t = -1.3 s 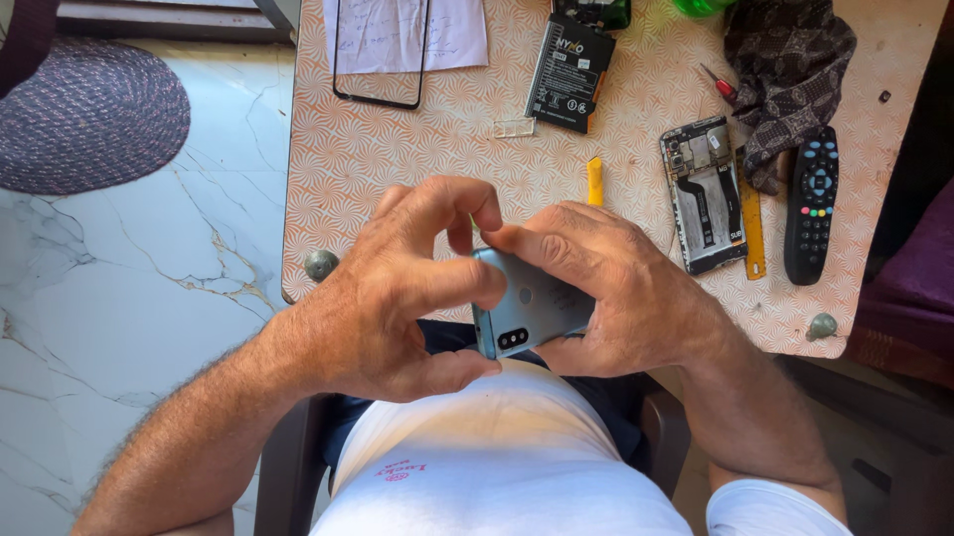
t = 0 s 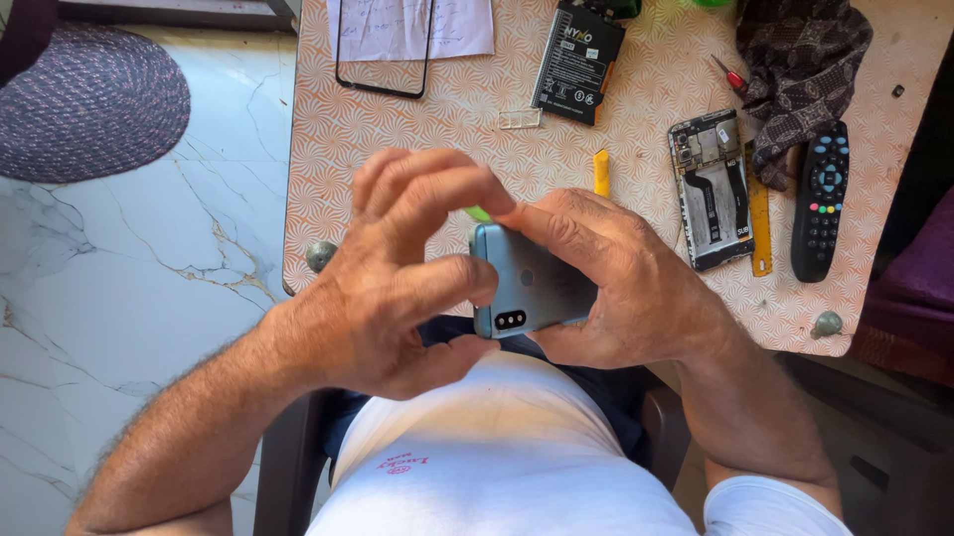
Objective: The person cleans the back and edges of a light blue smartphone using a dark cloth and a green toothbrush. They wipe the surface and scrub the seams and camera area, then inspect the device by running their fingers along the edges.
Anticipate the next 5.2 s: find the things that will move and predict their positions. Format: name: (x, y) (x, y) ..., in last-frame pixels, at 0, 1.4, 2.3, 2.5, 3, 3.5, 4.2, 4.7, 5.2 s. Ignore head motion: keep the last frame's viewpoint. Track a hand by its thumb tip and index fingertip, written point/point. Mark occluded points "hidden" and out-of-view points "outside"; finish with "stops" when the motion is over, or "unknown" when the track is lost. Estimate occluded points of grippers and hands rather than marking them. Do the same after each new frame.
light blue smartphone: (540, 283) (539, 260) (527, 248) (526, 247) (523, 247) (520, 244) (522, 240) (513, 250) (507, 259)
left hand: (472, 327)/(468, 304) (477, 268)/(469, 259) (473, 267)/(473, 263) (469, 259)/(465, 242) (459, 256)/(472, 239) (452, 255)/(473, 244) (462, 266)/(463, 225) (465, 274)/(464, 235) (464, 270)/(453, 223)
right hand: (531, 323)/(497, 210) (492, 323)/(518, 178) (475, 290)/(531, 161) (472, 291)/(530, 163) (472, 287)/(531, 163) (471, 287)/(530, 165) (470, 279)/(533, 160) (468, 294)/(517, 174) (472, 289)/(521, 176)

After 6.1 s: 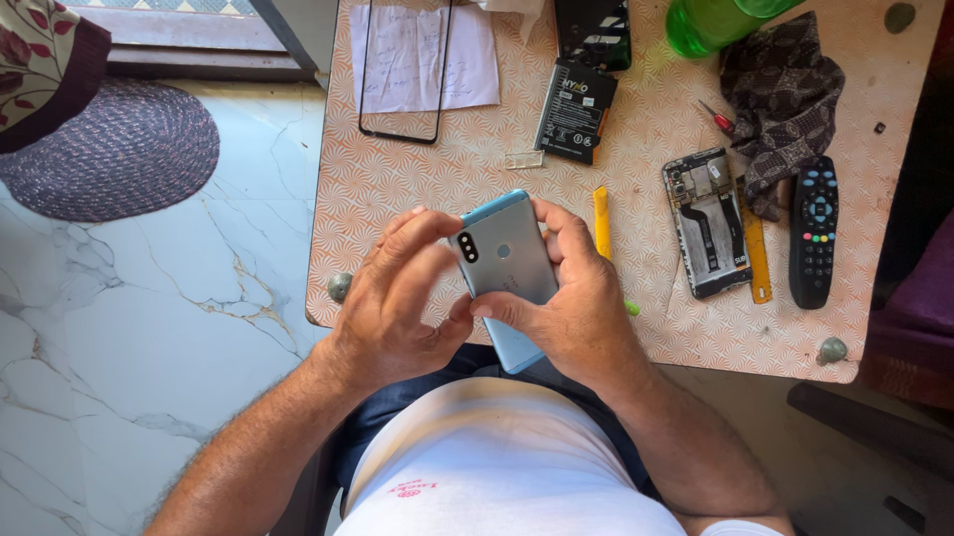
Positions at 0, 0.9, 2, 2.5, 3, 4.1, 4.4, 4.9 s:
light blue smartphone: (508, 280) (501, 288) (428, 334) (428, 336) (436, 343) (478, 318) (492, 299) (490, 301)
left hand: (465, 293)/(460, 249) (447, 307)/(409, 206) (440, 335)/(499, 259) (450, 329)/(502, 266) (466, 330)/(504, 269) (477, 293)/(493, 264) (462, 268)/(450, 251) (458, 257)/(449, 257)
right hand: (478, 308)/(524, 208) (484, 303)/(513, 206) (493, 293)/(466, 255) (477, 292)/(467, 250) (470, 276)/(471, 264) (508, 296)/(514, 227) (520, 301)/(539, 240) (503, 320)/(527, 256)

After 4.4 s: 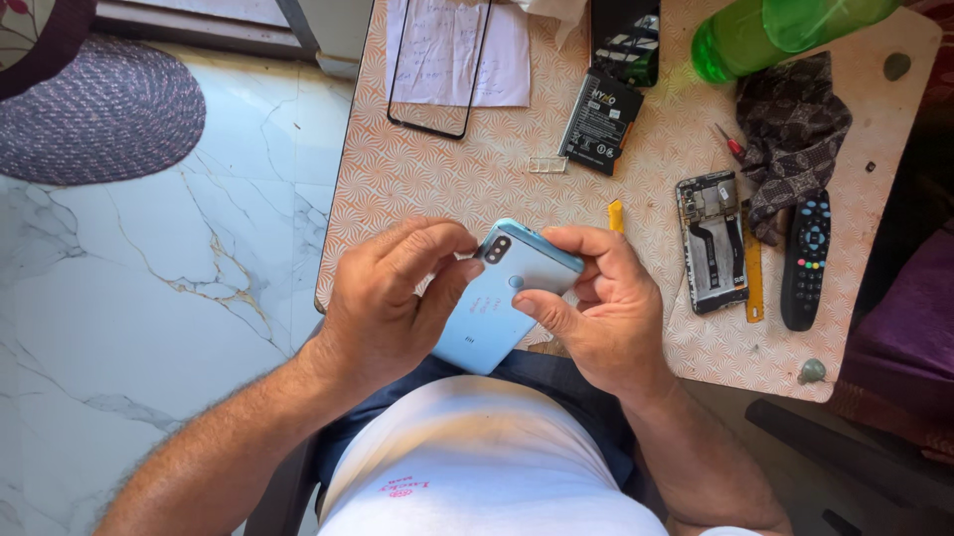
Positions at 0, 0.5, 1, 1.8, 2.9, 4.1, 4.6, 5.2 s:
light blue smartphone: (501, 298) (500, 300) (492, 308) (537, 346) (543, 370) (541, 375) (541, 371) (537, 366)
left hand: (477, 265)/(467, 247) (474, 254)/(467, 252) (441, 219)/(440, 221) (483, 310)/(500, 281) (503, 375)/(495, 320) (501, 392)/(482, 341) (500, 375)/(491, 332) (495, 392)/(490, 315)
right hand: (525, 301)/(547, 243) (508, 319)/(537, 258) (517, 312)/(538, 253) (547, 285)/(541, 235) (542, 304)/(522, 260) (533, 316)/(511, 272) (535, 310)/(514, 267) (537, 310)/(518, 266)

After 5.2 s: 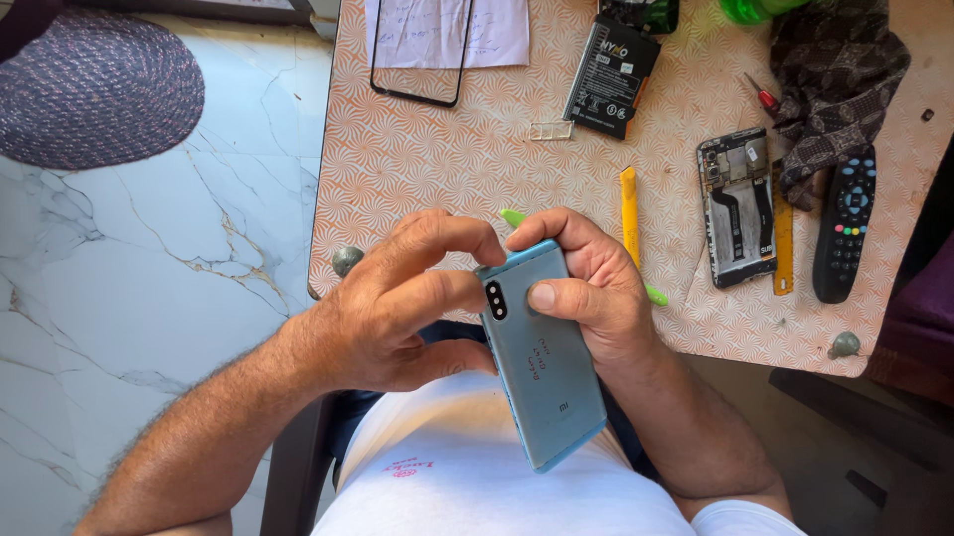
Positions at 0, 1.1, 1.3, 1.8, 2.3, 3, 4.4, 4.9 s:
light blue smartphone: (541, 353) (538, 353) (539, 355) (540, 357) (542, 358) (544, 358) (514, 329) (509, 328)
left hand: (495, 382)/(486, 302) (493, 352)/(493, 312) (490, 367)/(496, 316) (491, 390)/(491, 326) (500, 387)/(492, 311) (499, 380)/(482, 328) (465, 292)/(486, 262) (459, 282)/(476, 266)
right hand: (542, 291)/(522, 242) (541, 295)/(525, 244) (541, 295)/(522, 248) (540, 291)/(520, 247) (543, 287)/(523, 244) (537, 289)/(517, 245) (525, 294)/(534, 252) (520, 298)/(526, 255)

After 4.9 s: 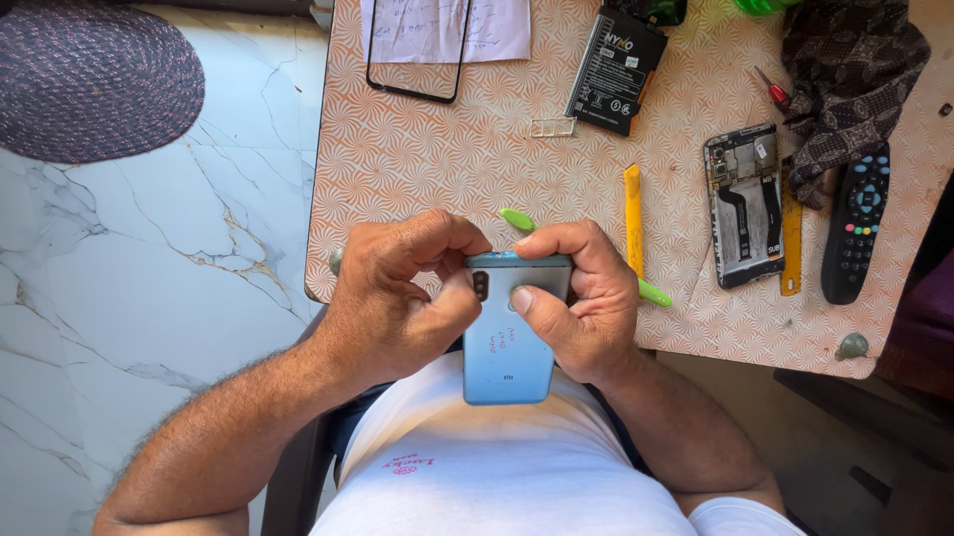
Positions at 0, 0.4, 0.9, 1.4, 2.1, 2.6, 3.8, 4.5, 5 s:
left hand: (460, 278)/(479, 262) (458, 281)/(480, 257) (464, 290)/(485, 266) (465, 281)/(479, 260) (464, 241)/(483, 257) (470, 282)/(490, 249) (458, 267)/(476, 258) (458, 243)/(474, 260) (462, 242)/(487, 257)

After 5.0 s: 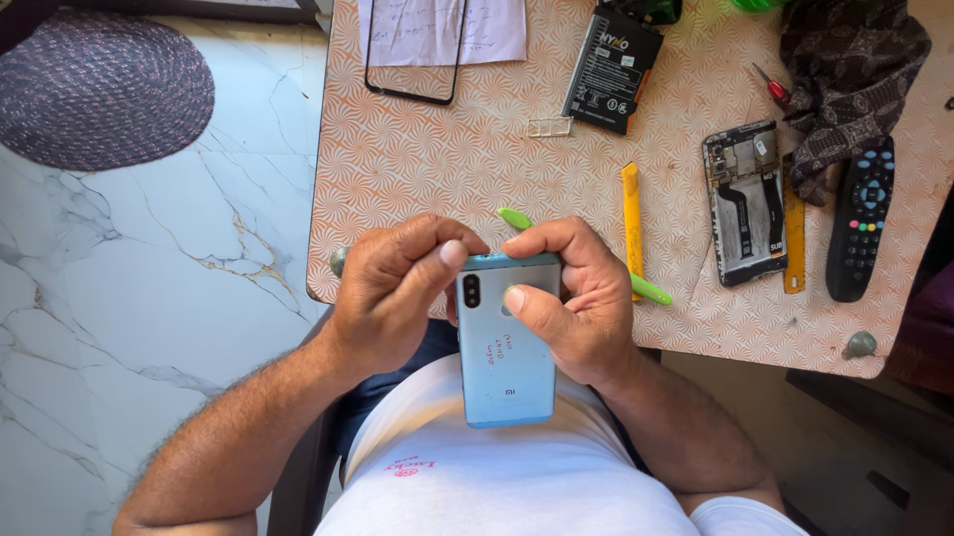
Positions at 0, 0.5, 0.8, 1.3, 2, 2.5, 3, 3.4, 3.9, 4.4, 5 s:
light blue smartphone: (508, 338) (504, 340) (504, 333) (522, 342) (536, 330) (543, 323) (547, 331) (541, 336) (536, 307) (537, 297) (552, 289)
left hand: (459, 245)/(485, 260) (477, 267)/(479, 265) (485, 262)/(481, 262) (491, 301)/(508, 273) (466, 276)/(483, 264) (506, 339)/(509, 223) (509, 293)/(503, 258) (516, 312)/(504, 277) (525, 326)/(510, 284) (534, 312)/(496, 302) (531, 297)/(516, 281)
right hand: (517, 297)/(519, 252) (520, 257)/(505, 253) (507, 266)/(492, 255) (531, 260)/(503, 251) (549, 241)/(517, 228) (560, 215)/(519, 216) (553, 219)/(505, 228) (532, 220)/(493, 234) (608, 223)/(573, 206) (618, 220)/(588, 200) (630, 234)/(605, 210)

